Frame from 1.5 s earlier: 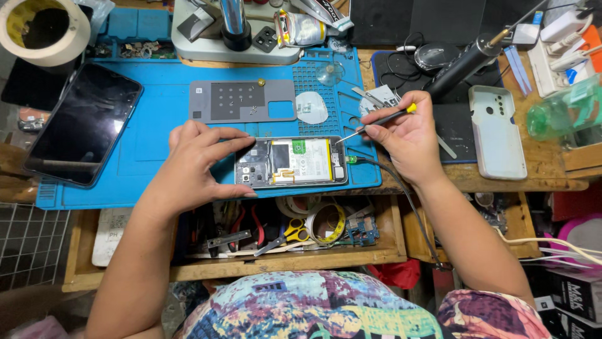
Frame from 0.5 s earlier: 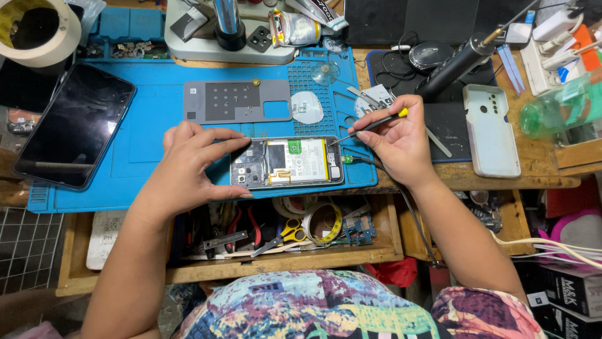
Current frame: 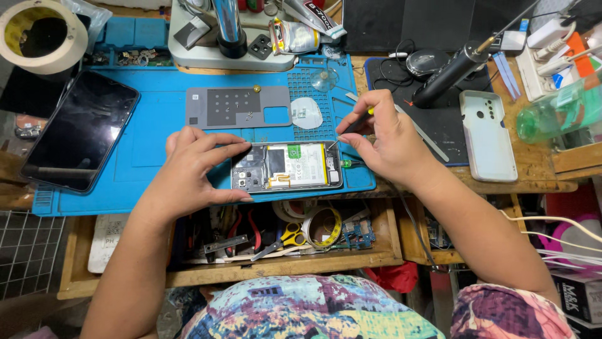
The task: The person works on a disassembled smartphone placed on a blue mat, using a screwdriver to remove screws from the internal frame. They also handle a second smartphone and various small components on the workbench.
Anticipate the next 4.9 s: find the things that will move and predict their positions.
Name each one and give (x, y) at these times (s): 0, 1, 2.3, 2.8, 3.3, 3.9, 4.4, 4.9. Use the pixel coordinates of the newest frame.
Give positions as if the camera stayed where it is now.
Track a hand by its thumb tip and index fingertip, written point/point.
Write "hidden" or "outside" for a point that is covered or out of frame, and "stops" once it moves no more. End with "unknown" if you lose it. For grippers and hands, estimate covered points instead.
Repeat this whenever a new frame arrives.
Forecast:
black precision screwdriver with yellow cap: (354, 126) (339, 144) (334, 133) (339, 127) (341, 125) (364, 83) (278, 72) (264, 66)
right hand: (344, 135)/(359, 110) (343, 150)/(332, 136) (327, 148)/(321, 118) (335, 138)/(332, 107) (336, 138)/(331, 108) (348, 96)/(367, 55) (278, 80)/(286, 53) (258, 75)/(267, 46)

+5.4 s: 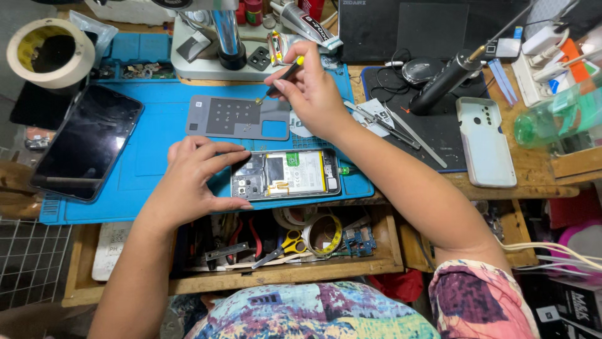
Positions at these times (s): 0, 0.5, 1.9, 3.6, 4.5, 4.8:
black precision screwdriver with yellow cap: (281, 79) (273, 83) (372, 141) (345, 145) (346, 147) (339, 147)
right hand: (281, 81)/(289, 60) (273, 87)/(280, 65) (369, 143)/(387, 122) (340, 158)/(340, 130) (328, 159)/(338, 126) (335, 157)/(332, 130)

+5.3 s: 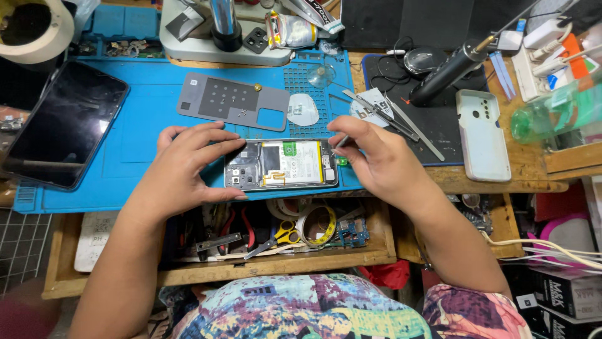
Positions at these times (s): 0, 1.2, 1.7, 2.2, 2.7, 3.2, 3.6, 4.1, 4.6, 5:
black precision screwdriver with yellow cap: (341, 142) (265, 77) (257, 77) (336, 83) (363, 129) (361, 133) (359, 135) (353, 143) (327, 165) (335, 158)
right hand: (340, 152)/(333, 124) (259, 89)/(260, 52) (251, 89)/(251, 51) (321, 98)/(339, 57) (356, 130)/(372, 101) (351, 139)/(369, 109) (350, 142)/(368, 111) (341, 153)/(361, 122) (337, 172)/(321, 158) (341, 165)/(332, 143)

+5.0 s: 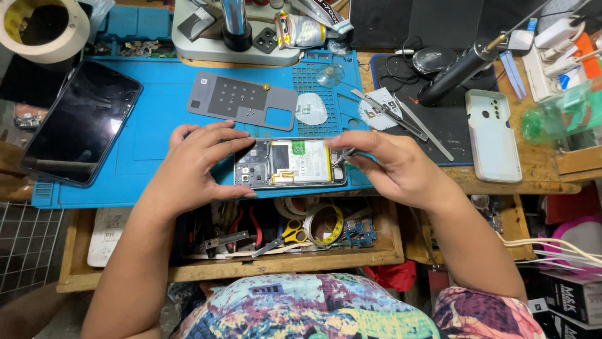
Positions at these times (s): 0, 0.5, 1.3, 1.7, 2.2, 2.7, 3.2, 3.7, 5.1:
black precision screwdriver with yellow cap: (344, 154) (344, 151) (342, 150) (330, 119) (315, 80) (255, 68) (286, 64) (385, 128) (383, 144)
right hand: (350, 161)/(342, 139) (345, 157)/(338, 135) (333, 162)/(333, 130) (335, 168)/(327, 144) (306, 92)/(314, 49) (240, 73)/(242, 39) (279, 75)/(292, 40) (377, 133)/(405, 111) (376, 148)/(403, 126)

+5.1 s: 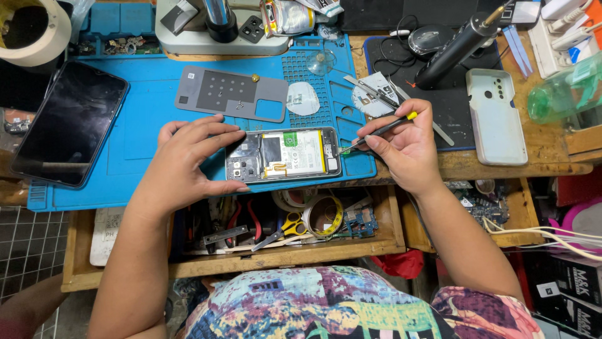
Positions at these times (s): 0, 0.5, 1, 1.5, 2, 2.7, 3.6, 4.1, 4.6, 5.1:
black precision screwdriver with yellow cap: (378, 133) (378, 133) (369, 138) (343, 146) (349, 133) (346, 142) (348, 84) (283, 75) (294, 71) (330, 81)
left hand: (243, 192)/(239, 135) (243, 191)/(239, 135) (241, 192)/(237, 137) (241, 191)/(237, 137) (241, 192)/(238, 136) (241, 194)/(238, 138) (248, 195)/(228, 119) (246, 193)/(231, 121) stops
right hand: (371, 138)/(398, 113) (371, 137)/(398, 114) (361, 147)/(380, 121) (346, 156)/(341, 129) (338, 146)/(350, 117) (326, 158)/(342, 121) (333, 97)/(356, 66) (277, 83)/(285, 53) (282, 77)/(298, 43) (321, 85)/(342, 51)

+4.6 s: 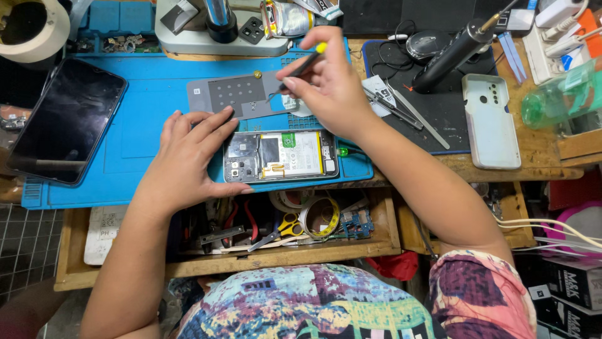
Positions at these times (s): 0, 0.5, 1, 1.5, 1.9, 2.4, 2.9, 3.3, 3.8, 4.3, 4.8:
black precision screwdriver with yellow cap: (297, 72) (333, 82) (281, 64) (279, 68) (290, 61) (374, 108) (376, 142) (376, 145) (374, 147) (360, 161) hidden
right hand: (286, 77)/(303, 44) (323, 86)/(344, 53) (276, 73)/(288, 46) (274, 75)/(285, 48) (283, 70)/(298, 41) (364, 110)/(390, 84) (369, 148)/(393, 122) (367, 154)/(391, 126) (365, 155)/(389, 127) (349, 170)/(369, 146) (353, 182)/(340, 173)

